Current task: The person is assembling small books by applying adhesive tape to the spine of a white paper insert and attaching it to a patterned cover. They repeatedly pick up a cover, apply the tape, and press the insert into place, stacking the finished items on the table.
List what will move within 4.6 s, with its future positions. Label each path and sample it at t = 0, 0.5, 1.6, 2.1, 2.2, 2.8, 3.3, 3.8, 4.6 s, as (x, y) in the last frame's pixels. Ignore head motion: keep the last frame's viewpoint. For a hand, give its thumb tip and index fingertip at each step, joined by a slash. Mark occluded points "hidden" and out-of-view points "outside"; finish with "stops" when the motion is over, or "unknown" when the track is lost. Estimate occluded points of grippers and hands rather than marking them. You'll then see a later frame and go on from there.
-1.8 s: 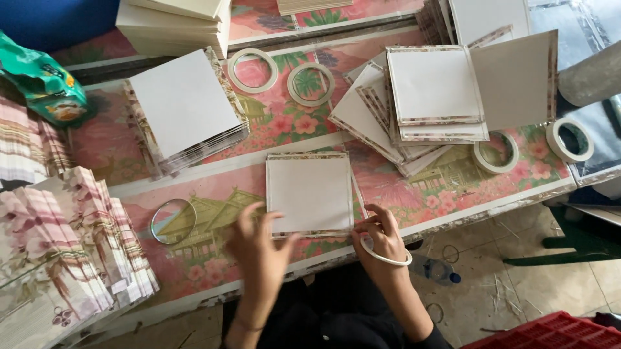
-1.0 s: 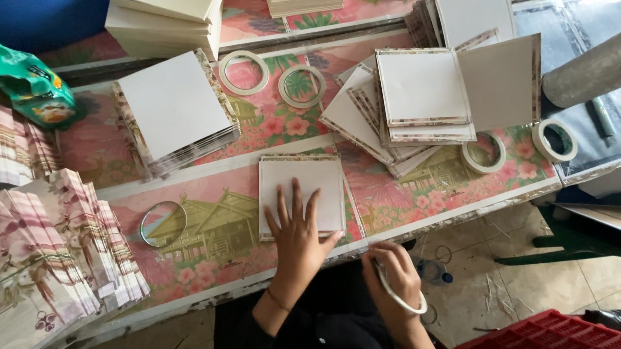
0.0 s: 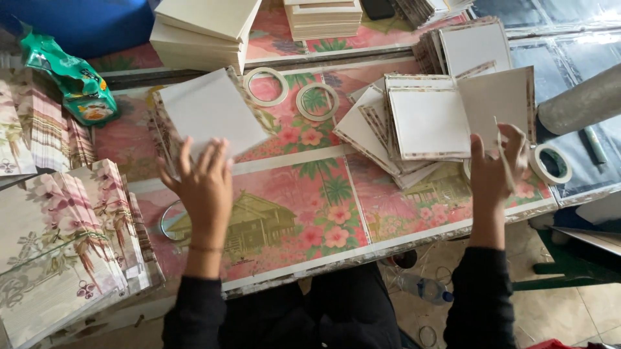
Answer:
white card with floral edges: (213, 116) (303, 204) (300, 198) (301, 201) (300, 200) (318, 209) stops
thin white tape roll: (506, 158) (368, 263) (334, 242) (387, 216) (386, 216) (331, 243) (345, 267) (344, 262) (405, 231)
left hand: (230, 161)/(224, 141) (303, 247)/(297, 235) (277, 252)/(272, 249) (281, 252)/(270, 253) (282, 253)/(271, 253) (298, 242)/(285, 230) (300, 258)/(295, 243) (304, 259)/(294, 243) (302, 261)/(292, 246)
right hand: (475, 135)/(497, 129) (330, 240)/(331, 232) (301, 242)/(305, 227) (354, 216)/(358, 217) (355, 216)/(358, 220) (313, 267)/(318, 264) (312, 263)/(312, 258) (313, 250)/(317, 252) (368, 225)/(372, 224)

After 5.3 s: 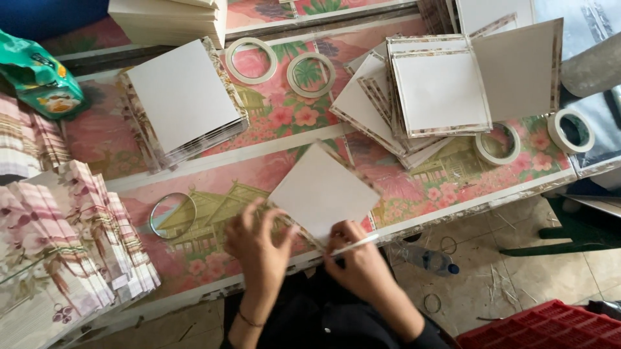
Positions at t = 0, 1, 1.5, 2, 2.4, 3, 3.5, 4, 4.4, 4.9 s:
thin white tape roll: (353, 244) (357, 248) (412, 214) (416, 210) (337, 224) (352, 233) (347, 233) (342, 223) (341, 216) (397, 208)
left hand: (295, 230)/(281, 217) (309, 249)/(303, 242) (313, 250)/(303, 250) (312, 250)/(300, 244) (290, 220)/(266, 201) (309, 243)/(298, 226) (309, 248)/(300, 231) (314, 246)/(300, 235) stops
right hand: (328, 250)/(332, 249) (320, 241)/(325, 241) (372, 217)/(374, 212) (377, 209)/(381, 208) (319, 246)/(326, 248) (318, 257)/(336, 228) (322, 242)/(327, 240) (322, 243)/(328, 242) (320, 235)/(324, 236) (355, 214)/(360, 189)

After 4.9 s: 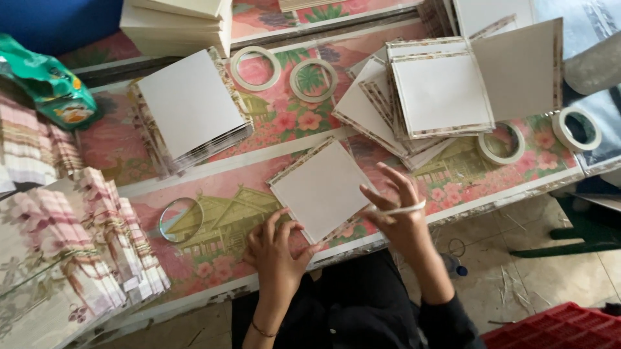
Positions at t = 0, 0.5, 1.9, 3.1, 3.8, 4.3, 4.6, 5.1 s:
white card with floral edges: (323, 191) (324, 191) (311, 194) (454, 87) (438, 92) stops
white card with floral edges: (190, 103) (190, 103) (190, 103) (190, 103) (296, 185) (308, 199) stops
thin white tape roll: (400, 209) (418, 190) (397, 241) (520, 156) (443, 204) (336, 256) (328, 252) (355, 255)
left hand: (318, 246)/(302, 236) (320, 247)/(302, 235) (352, 230)/(337, 211) (225, 155)/(204, 123) (306, 220)/(305, 205) (279, 249)/(276, 247) (281, 251)/(279, 245) (285, 251)/(278, 248)
right hand: (358, 216)/(362, 191) (380, 197)/(387, 195) (367, 236)/(369, 234) (480, 123)/(502, 124) (411, 181)/(409, 177) (299, 254)/(302, 253) (297, 253)/(295, 252) (313, 244)/(317, 238)

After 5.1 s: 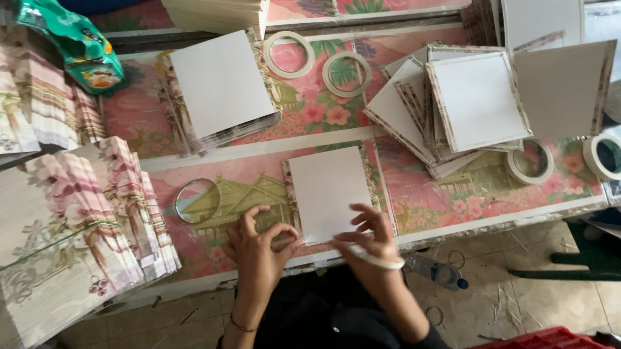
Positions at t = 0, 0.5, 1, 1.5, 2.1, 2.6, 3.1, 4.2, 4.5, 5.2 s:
thin white tape roll: (376, 257) (425, 237) (377, 265) (377, 278) (374, 257) (437, 211) (421, 223) (378, 259) (377, 251) (431, 220)
left hand: (300, 244)/(294, 240) (301, 245)/(291, 242) (309, 224)/(291, 206) (323, 250)/(315, 232) (331, 251)/(314, 231) (329, 253)/(316, 235) (313, 239)/(299, 219) (320, 247)/(319, 234) stops
right hand: (332, 241)/(338, 235) (383, 222)/(387, 224) (347, 253)/(350, 254) (339, 261)/(336, 251) (338, 244)/(342, 242) (394, 205)/(400, 202) (389, 216)/(393, 215) (345, 239)/(345, 237) (344, 236)/(347, 234) (398, 209)/(402, 208)

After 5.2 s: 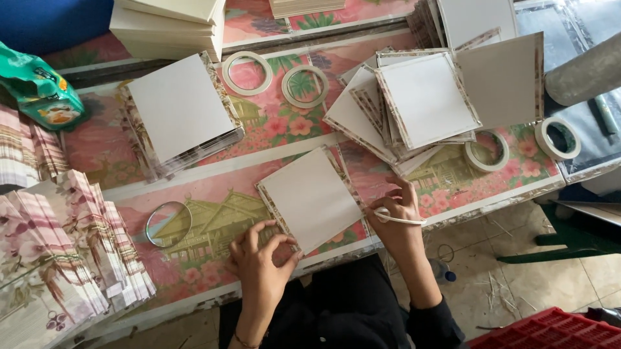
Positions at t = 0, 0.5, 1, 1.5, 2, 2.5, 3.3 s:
white card with floral edges: (310, 200) (308, 198) (307, 198) (308, 199) (307, 198) (305, 196) (292, 191)
thin white tape roll: (400, 218) (337, 268) (356, 272) (350, 254) (401, 206) (393, 214) (375, 250)
left hand: (298, 254)/(292, 249) (296, 247)/(287, 234) (302, 256)/(290, 238) (311, 251)/(289, 239) (308, 255)/(291, 240) (295, 249)/(278, 236) (332, 230)/(318, 204)
right hand: (368, 210)/(372, 210) (304, 257)/(308, 256) (319, 259)/(321, 254) (315, 243)/(318, 242) (364, 203)/(370, 200) (360, 206)/(364, 199) (343, 231)/(347, 228)

